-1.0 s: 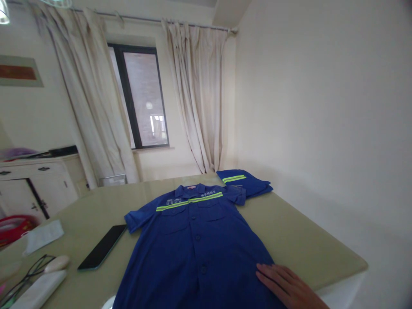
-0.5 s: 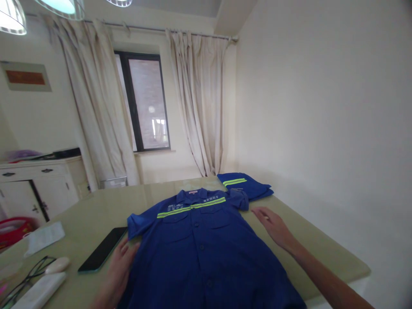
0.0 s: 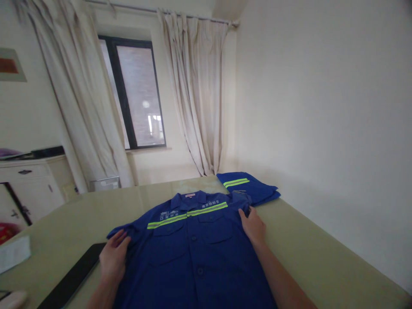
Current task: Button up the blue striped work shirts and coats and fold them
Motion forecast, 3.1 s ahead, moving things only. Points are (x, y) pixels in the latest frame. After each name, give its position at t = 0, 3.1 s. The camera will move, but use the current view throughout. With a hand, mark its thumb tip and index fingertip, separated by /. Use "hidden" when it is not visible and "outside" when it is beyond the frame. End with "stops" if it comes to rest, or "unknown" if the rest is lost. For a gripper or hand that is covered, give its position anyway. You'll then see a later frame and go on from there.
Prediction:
blue work shirt with neon stripes: (194, 251) (198, 269)
right hand: (241, 210)/(249, 208) (263, 255)/(257, 239)

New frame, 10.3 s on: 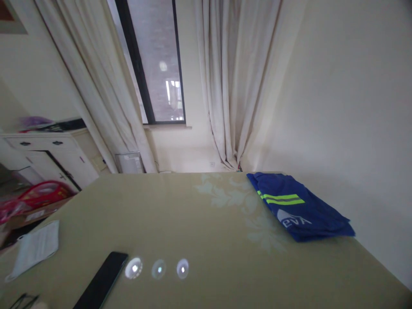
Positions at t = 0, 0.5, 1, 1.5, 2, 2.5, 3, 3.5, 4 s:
blue work shirt with neon stripes: (297, 209) (297, 209) (297, 209) (297, 205) (263, 246) (232, 242) (216, 236) (216, 244) (221, 249)

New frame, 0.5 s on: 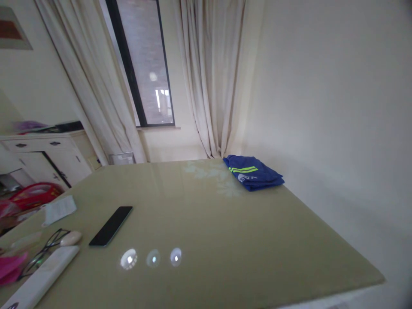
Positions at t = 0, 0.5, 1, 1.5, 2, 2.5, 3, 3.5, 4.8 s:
blue work shirt with neon stripes: (253, 173) (253, 173) (252, 172) (224, 191) (205, 193) (196, 193) (197, 201) (199, 202) (197, 214)

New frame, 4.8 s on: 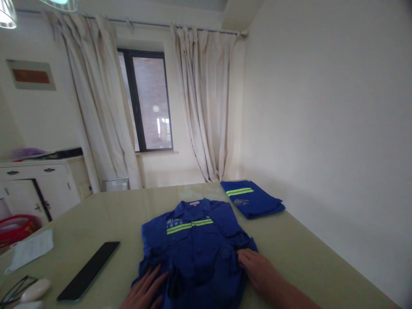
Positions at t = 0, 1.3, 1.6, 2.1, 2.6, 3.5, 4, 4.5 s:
blue work shirt with neon stripes: (195, 249) (195, 219) (194, 209) (196, 217) (200, 230) (198, 222) stops
right hand: (245, 264)/(235, 264) (209, 233)/(209, 223) (209, 219)/(208, 215) (218, 228)/(216, 227) (205, 264)/(206, 248) (203, 258)/(199, 257) (203, 251)/(198, 250) (201, 246)/(200, 249)

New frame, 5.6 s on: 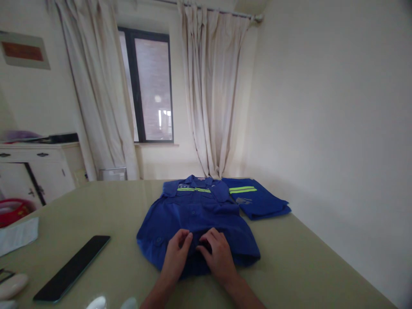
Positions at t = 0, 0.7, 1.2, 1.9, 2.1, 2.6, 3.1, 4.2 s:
blue work shirt with neon stripes: (196, 221) (198, 223) (198, 224) (197, 228) (196, 228) stops
left hand: (196, 234)/(195, 239) (199, 245)/(200, 247) (201, 245)/(200, 250) (200, 253)/(195, 257) (194, 240)/(190, 238) (193, 241)/(193, 241) (196, 243)/(195, 241) (194, 239)/(196, 239)

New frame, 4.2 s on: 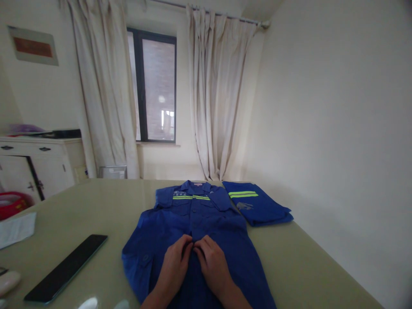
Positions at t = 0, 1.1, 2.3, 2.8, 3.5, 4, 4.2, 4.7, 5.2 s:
blue work shirt with neon stripes: (193, 233) (192, 235) (194, 236) (194, 244) (194, 236) stops
left hand: (192, 242)/(194, 242) (194, 243)/(191, 243) (191, 249)/(196, 251) (190, 283)/(197, 268) (190, 238)/(192, 240) (193, 233)/(197, 235) (194, 237)/(197, 233) (191, 234)/(193, 233) (191, 236)/(195, 235)
right hand: (197, 247)/(193, 250) (196, 249)/(192, 252) (197, 247)/(192, 248) (198, 248)/(196, 241) (197, 241)/(195, 244) (199, 238)/(198, 242) (201, 235)/(199, 239) (197, 240)/(192, 240) (199, 238)/(197, 242)

